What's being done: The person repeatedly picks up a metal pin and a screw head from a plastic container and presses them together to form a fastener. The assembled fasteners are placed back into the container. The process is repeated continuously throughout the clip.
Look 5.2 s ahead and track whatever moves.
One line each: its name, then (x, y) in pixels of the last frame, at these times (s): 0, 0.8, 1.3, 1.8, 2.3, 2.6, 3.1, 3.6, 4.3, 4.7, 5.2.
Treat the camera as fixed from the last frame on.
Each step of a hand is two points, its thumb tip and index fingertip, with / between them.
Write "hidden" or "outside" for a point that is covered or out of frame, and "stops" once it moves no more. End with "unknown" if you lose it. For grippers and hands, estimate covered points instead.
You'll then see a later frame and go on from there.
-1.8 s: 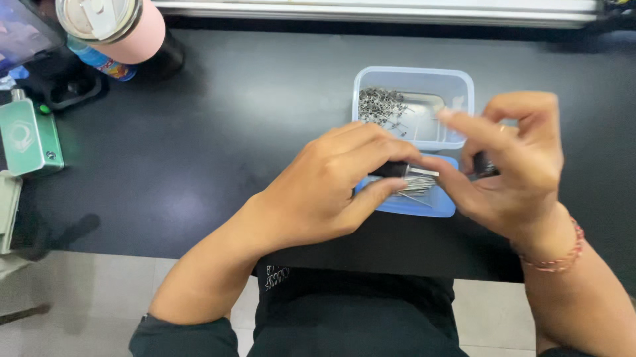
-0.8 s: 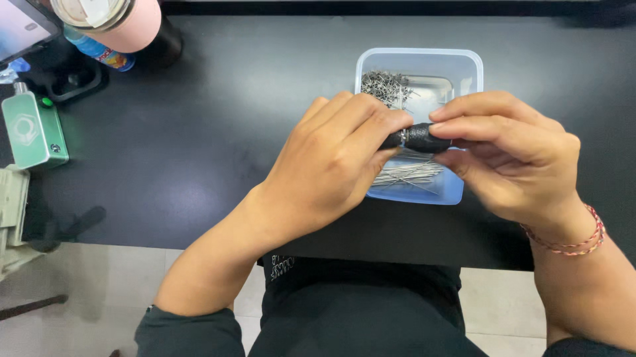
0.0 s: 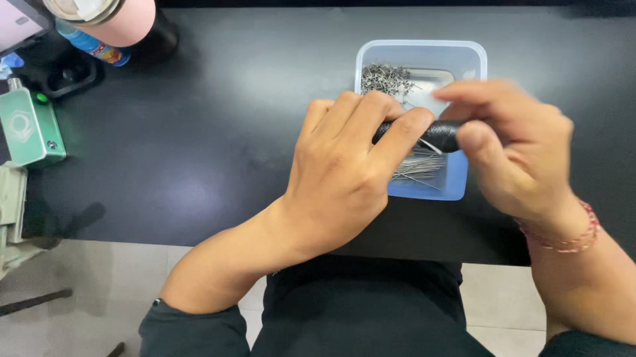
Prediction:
black coiling tool handle with metal rod: (385, 132) (411, 143) (409, 141) (381, 115) (357, 93) (363, 106) (362, 149) (382, 166) (388, 138) (391, 136) (385, 139)
black coiling tool cap: (443, 136) (452, 142) (450, 142) (450, 143) (468, 147) (479, 150) (498, 154) (484, 159) (448, 133) (432, 131) (449, 141)
thin metal wire pin: hidden hidden hidden hidden hidden hidden (428, 151) (416, 169) (409, 145) (405, 133) (418, 176)
left hand: (389, 121)/(422, 112) (405, 123)/(446, 86) (400, 121)/(442, 86) (417, 131)/(448, 89) (363, 106)/(379, 39) (375, 126)/(388, 57) (374, 169)/(405, 136) (402, 187)/(412, 165) (370, 130)/(391, 126) (390, 141)/(402, 118) (378, 128)/(433, 117)
right hand: (467, 128)/(441, 96) (474, 103)/(458, 193) (473, 107)/(451, 186) (431, 168)/(450, 122) (410, 171)/(440, 176) (414, 170)/(442, 172) (444, 153)/(449, 151) (427, 147)/(418, 162) (440, 150)/(451, 110) (443, 142)/(446, 114) (468, 104)/(460, 191)

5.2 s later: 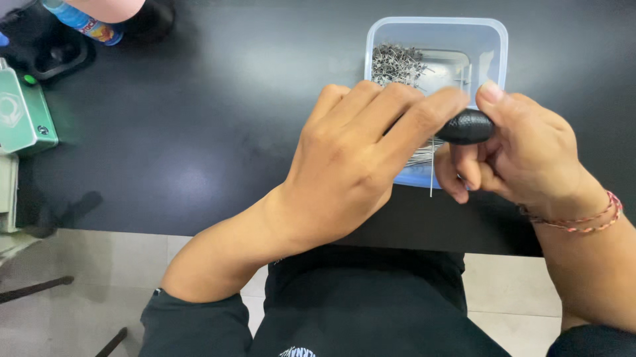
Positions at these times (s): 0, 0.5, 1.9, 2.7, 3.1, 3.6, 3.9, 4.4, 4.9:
black coiling tool handle with metal rod: (399, 124) (393, 127) (422, 132) (398, 129) (398, 122) (369, 96) (378, 102) (392, 164) (395, 153)
black coiling tool cap: (465, 127) (465, 133) (464, 132) (476, 121) (482, 115) (488, 131) (493, 142) (501, 162) hidden
thin metal wire pin: (432, 165) (432, 162) (432, 131) (432, 128) (426, 120) hidden hidden hidden hidden
thin metal wire pin: hidden hidden hidden hidden hidden hidden hidden (427, 171) (423, 155)
left hand: (393, 112)/(454, 99) (390, 112)/(456, 103) (419, 110)/(448, 68) (411, 147)/(439, 73) (409, 139)/(432, 72) (378, 114)/(397, 49) (385, 119)/(407, 58) (414, 186)/(430, 161) (414, 171)/(430, 148)
right hand: (488, 86)/(474, 180) (493, 87)/(477, 181) (440, 151)/(469, 108) (441, 133)/(434, 130) (448, 126)/(444, 111) (416, 160)/(455, 161) (434, 146)/(455, 170) (435, 154)/(437, 163) (438, 137)/(432, 143)

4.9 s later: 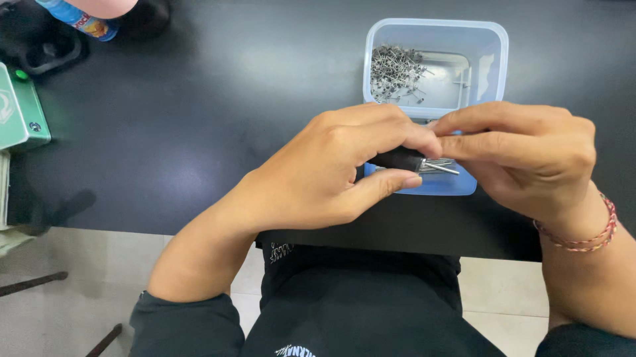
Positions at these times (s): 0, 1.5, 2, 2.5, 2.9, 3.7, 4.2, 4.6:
black coiling tool handle with metal rod: (396, 160) (391, 136) (393, 140) (400, 138) (406, 137) (387, 148) (394, 142) (387, 133)
black coiling tool cap: hidden (465, 139) (466, 144) (464, 145) (455, 136) (485, 151) (488, 142) (503, 131)
thin metal wire pin: (424, 162) (427, 179) (434, 174) (435, 157) (422, 134) (432, 145) (434, 141) hidden
left hand: (415, 178)/(432, 156) (385, 125)/(454, 117) (396, 122)/(468, 107) (386, 128)/(461, 102) (395, 122)/(433, 69) (418, 174)/(423, 38) (416, 164)/(435, 65) (369, 79)/(411, 46)
right hand: (440, 143)/(434, 149) (483, 109)/(503, 200) (491, 98)/(483, 192) (488, 98)/(468, 190) (456, 146)/(455, 120) (453, 170)/(477, 137) (444, 143)/(438, 138) (448, 114)/(460, 89)

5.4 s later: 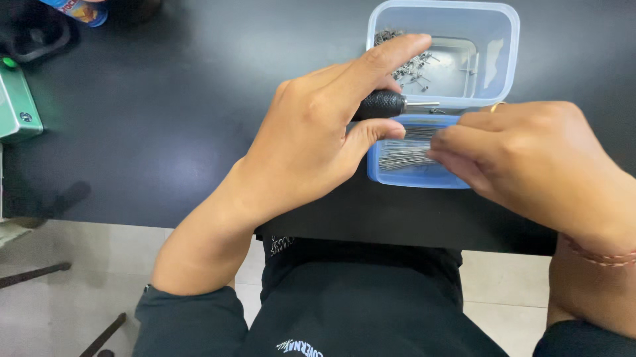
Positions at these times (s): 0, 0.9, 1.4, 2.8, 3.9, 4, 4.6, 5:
black coiling tool handle with metal rod: (379, 105) (405, 151) (403, 123) (425, 120) (419, 120) (435, 121) (439, 129) (443, 127)
black coiling tool cap: hidden (532, 116) (474, 119) (475, 116) (484, 122) (488, 120) (487, 132) (490, 131)
thin metal wire pin: hidden (448, 117) hidden (443, 137) (447, 126) (451, 121) (453, 128) (456, 125)
left hand: (394, 129)/(417, 47) (423, 169)/(441, 145) (390, 124)/(408, 109) (422, 133)/(448, 102) (421, 108)/(458, 80) (450, 109)/(468, 38) (424, 109)/(489, 64) (430, 95)/(483, 49)
right hand: (446, 143)/(462, 155) (458, 111)/(450, 127) (484, 126)/(491, 106) (500, 130)/(472, 141) (481, 153)/(504, 95) (484, 139)/(498, 93) (522, 93)/(483, 180) (460, 152)/(499, 106)

